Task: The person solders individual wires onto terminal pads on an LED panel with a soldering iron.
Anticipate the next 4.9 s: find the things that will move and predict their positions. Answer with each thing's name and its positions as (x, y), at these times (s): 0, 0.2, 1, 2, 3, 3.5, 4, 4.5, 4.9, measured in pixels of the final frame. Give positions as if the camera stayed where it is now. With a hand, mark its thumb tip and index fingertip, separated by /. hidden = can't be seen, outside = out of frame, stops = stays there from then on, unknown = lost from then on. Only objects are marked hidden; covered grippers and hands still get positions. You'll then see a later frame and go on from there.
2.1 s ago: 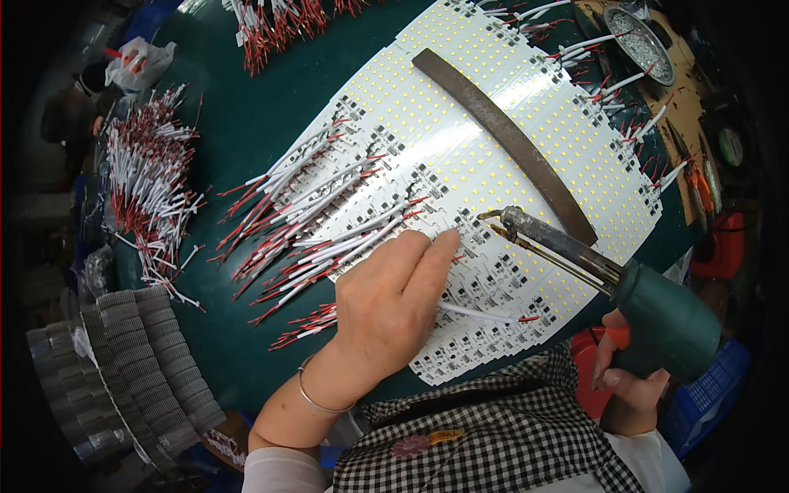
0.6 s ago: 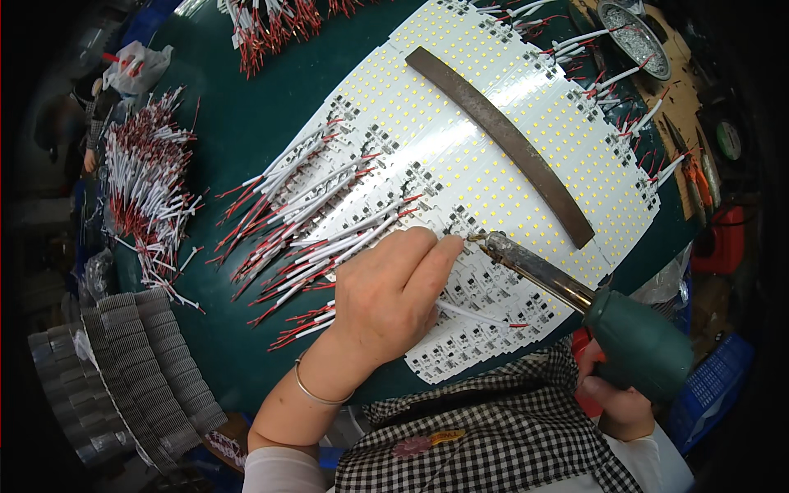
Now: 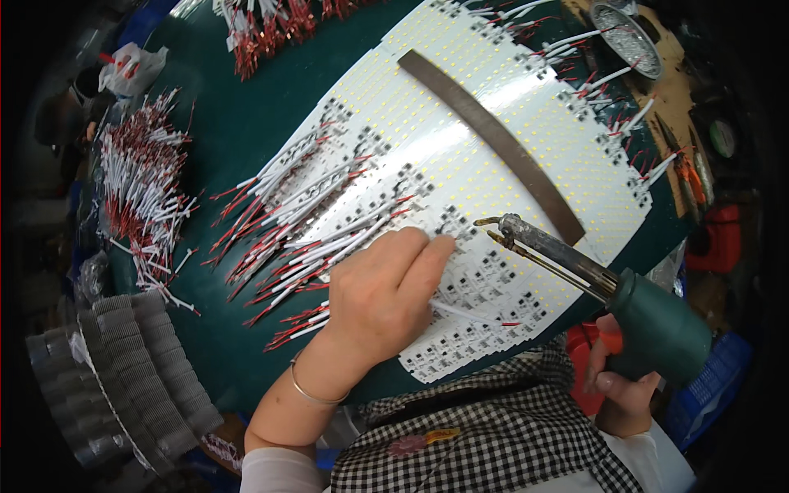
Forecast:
green soldering gun: (629, 304) (706, 259) (758, 225) (589, 347) (543, 354) (580, 346) (558, 360) (547, 358) (572, 357)
white wire with red ends: (450, 311) (436, 309) (312, 362) (384, 362) stops
white wire with red ends: hidden hidden hidden (360, 348) (343, 358) stops
left hand: (420, 273)/(446, 240) (410, 284)/(433, 247) (307, 318)/(289, 276) (364, 359)/(376, 341) (361, 353)/(376, 338) (364, 358)/(371, 337) (366, 361)/(381, 347) stops
right hand: (599, 380)/(602, 316) (664, 345)/(671, 267) (715, 302)/(733, 226) (572, 412)/(586, 350) (534, 404)/(535, 361) (550, 416)/(562, 351) (539, 423)/(548, 370) (532, 422)/(533, 388) (533, 430)/(542, 384)

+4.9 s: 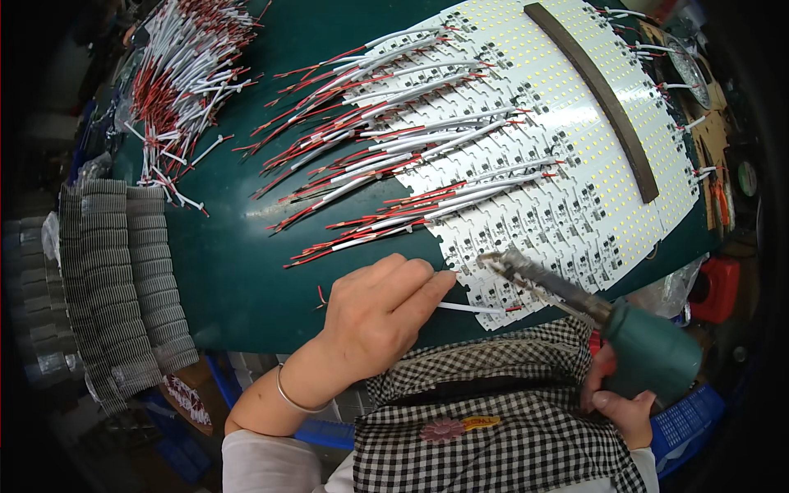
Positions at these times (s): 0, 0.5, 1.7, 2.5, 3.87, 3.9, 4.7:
green soldering gun: (623, 329) (650, 313) (612, 320) (594, 323) (599, 339) (599, 339) (715, 272)
white wire with red ends: (441, 304) (443, 330) (406, 287) (407, 283) (404, 282) (404, 283) (405, 276)
left hand: (416, 298)/(445, 276) (412, 317)/(457, 286) (414, 280)/(456, 257) (421, 278)/(459, 258) (420, 286)/(457, 269) stops
right hand: (574, 408)/(589, 357) (613, 386)/(621, 323) (580, 390)/(600, 333) (574, 388)/(574, 361) (570, 402)/(574, 371) (571, 401)/(576, 368) (674, 352)/(682, 273)

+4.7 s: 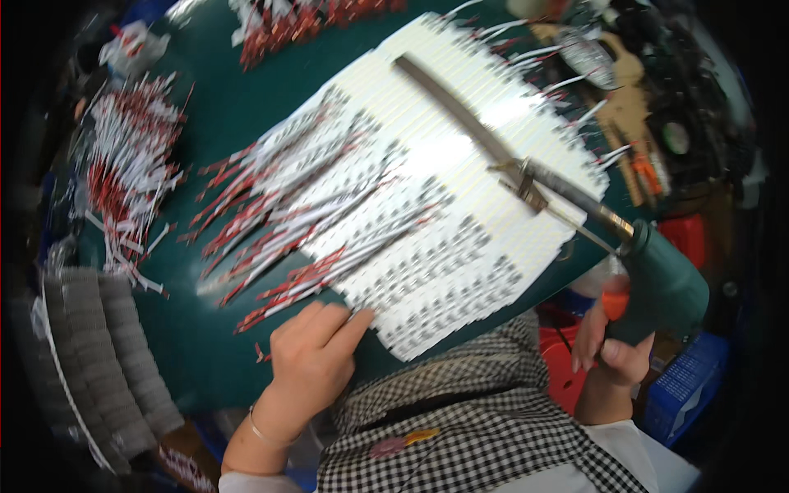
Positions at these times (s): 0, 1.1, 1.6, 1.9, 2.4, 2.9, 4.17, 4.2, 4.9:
green soldering gun: (644, 256) (680, 152) (654, 171) (650, 179) (637, 183) (637, 186) (563, 336) (564, 334) (544, 332)
bunch of white and red wires: hidden (129, 170) (100, 177) (52, 240) (105, 214) (124, 279) (346, 352) stops
white wire with red ends: (323, 330) (305, 343) (305, 343) (305, 343) (305, 343) (305, 343) hidden hidden hidden
left hand: (345, 333)/(367, 313) (161, 186)/(142, 158) (104, 176)/(102, 165) (45, 219)/(58, 222) (111, 189)/(113, 197) (123, 250)/(108, 239) (354, 335)/(373, 301) stops
right hand: (610, 346)/(607, 266) (660, 209)/(666, 177) (631, 247)/(638, 190) (622, 261)/(627, 198) (613, 261)/(617, 201) (612, 266)/(614, 204) (557, 399)/(564, 342) (555, 399)/(563, 342) (537, 394)/(534, 346)

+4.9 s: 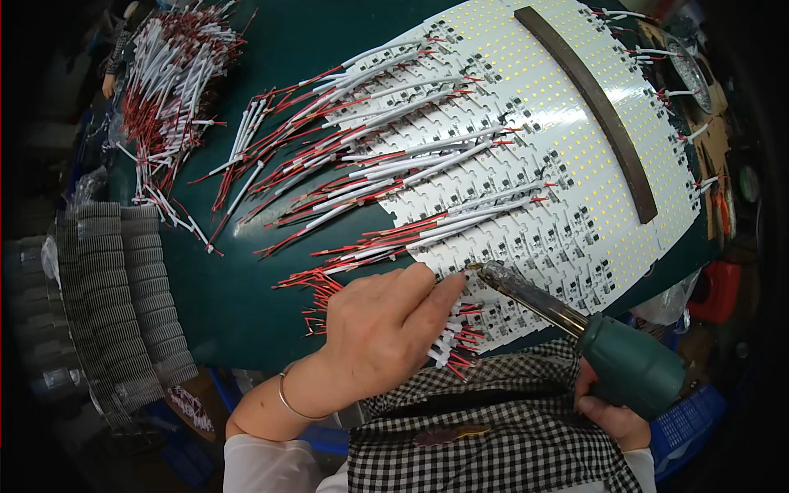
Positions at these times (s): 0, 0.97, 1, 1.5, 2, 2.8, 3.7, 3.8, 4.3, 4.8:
green soldering gun: (600, 341) (618, 354) (617, 354) (602, 358) (649, 338) (648, 336) (614, 335) (612, 335) (639, 331) (626, 353)
bunch of white and red wires: (413, 333) (407, 329) (408, 329) (406, 329) (408, 331) (419, 320) stops
left hand: (422, 313)/(457, 275) (427, 312)/(455, 285) (427, 312)/(454, 286) (431, 313)/(452, 287) (438, 307)/(454, 292) (431, 304)/(467, 274) (447, 295)/(470, 267) (449, 294)/(471, 269) (454, 291)/(470, 269) (445, 300)/(474, 279)
right hand: (578, 405)/(588, 353) (598, 413)/(620, 354) (599, 412)/(620, 353) (579, 416)/(590, 370) (614, 409)/(626, 343) (615, 407)/(624, 344) (590, 401)/(607, 340) (588, 401)/(603, 342) (610, 398)/(617, 340) (600, 422)/(613, 364)

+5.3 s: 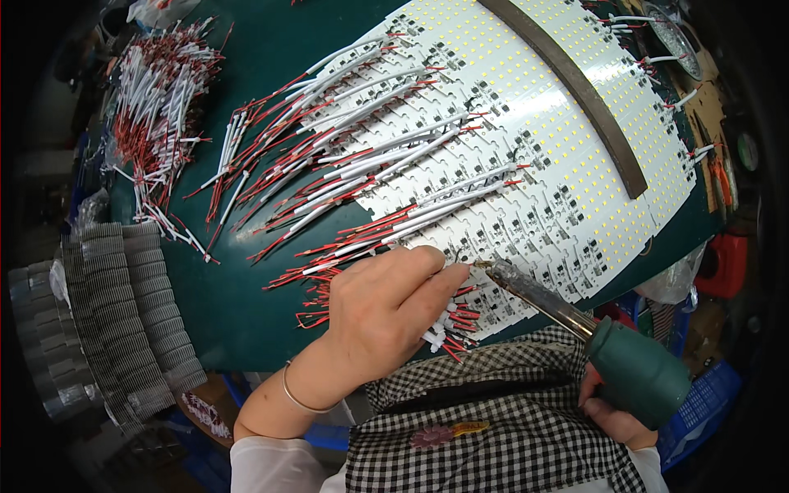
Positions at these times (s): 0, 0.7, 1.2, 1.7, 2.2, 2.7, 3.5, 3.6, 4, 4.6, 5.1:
green soldering gun: (608, 346) (658, 321) (654, 320) (630, 318) (616, 321) (639, 314) (610, 323) (642, 314) (643, 324) (618, 336) (637, 334)
bunch of white and red wires: (407, 317) (406, 318) (413, 311) (414, 304) (418, 304) (420, 304) (419, 307) (419, 307) (418, 307) (411, 300) (416, 304)
left hand: (441, 293)/(457, 270) (433, 305)/(460, 269) (435, 289)/(464, 254) (439, 281)/(467, 249) (441, 280)/(469, 248) (446, 276)/(469, 246) (451, 276)/(468, 250) (451, 276)/(468, 251) (450, 277)/(470, 249) (445, 280)/(466, 256) (447, 280)/(471, 260)
right hand: (583, 409)/(585, 379) (622, 393)/(632, 327) (620, 393)/(634, 327) (599, 391)/(612, 328) (583, 385)/(603, 340) (603, 391)/(614, 326) (582, 390)/(594, 339) (602, 391)/(614, 331) (605, 400)/(617, 338) (582, 403)/(600, 350) (590, 403)/(610, 348)

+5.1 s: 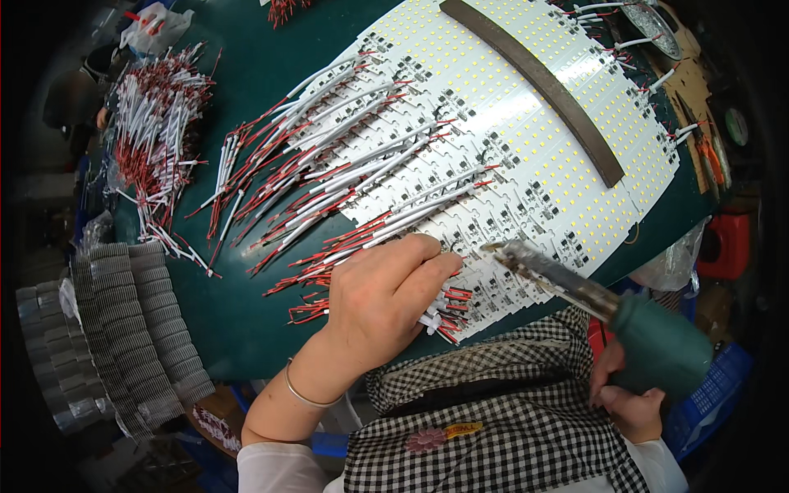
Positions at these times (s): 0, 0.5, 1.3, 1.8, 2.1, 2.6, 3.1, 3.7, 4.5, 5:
green soldering gun: (631, 323) (684, 312) (653, 304) (646, 305) (645, 304) (632, 305) (610, 309) (635, 297) (645, 290) (650, 311)
bunch of white and red wires: (401, 306) (390, 318) (417, 301) (427, 304) (438, 305) (438, 305) (435, 302) (436, 302) (437, 304) (430, 302)
left hand: (430, 281)/(450, 260) (416, 289)/(441, 254) (424, 279)/(450, 239) (430, 282)/(455, 243) (436, 283)/(458, 243) (435, 287)/(464, 248) (434, 288)/(460, 243) (434, 288)/(463, 243) (437, 289)/(461, 244) (441, 280)/(462, 241)
right hand: (587, 395)/(604, 339) (623, 386)/(657, 325) (621, 379)/(630, 316) (617, 380)/(632, 309) (614, 380)/(630, 311) (611, 379)/(625, 305) (586, 379)/(589, 329) (609, 375)/(616, 307) (605, 377)/(608, 326) (619, 387)/(627, 326)

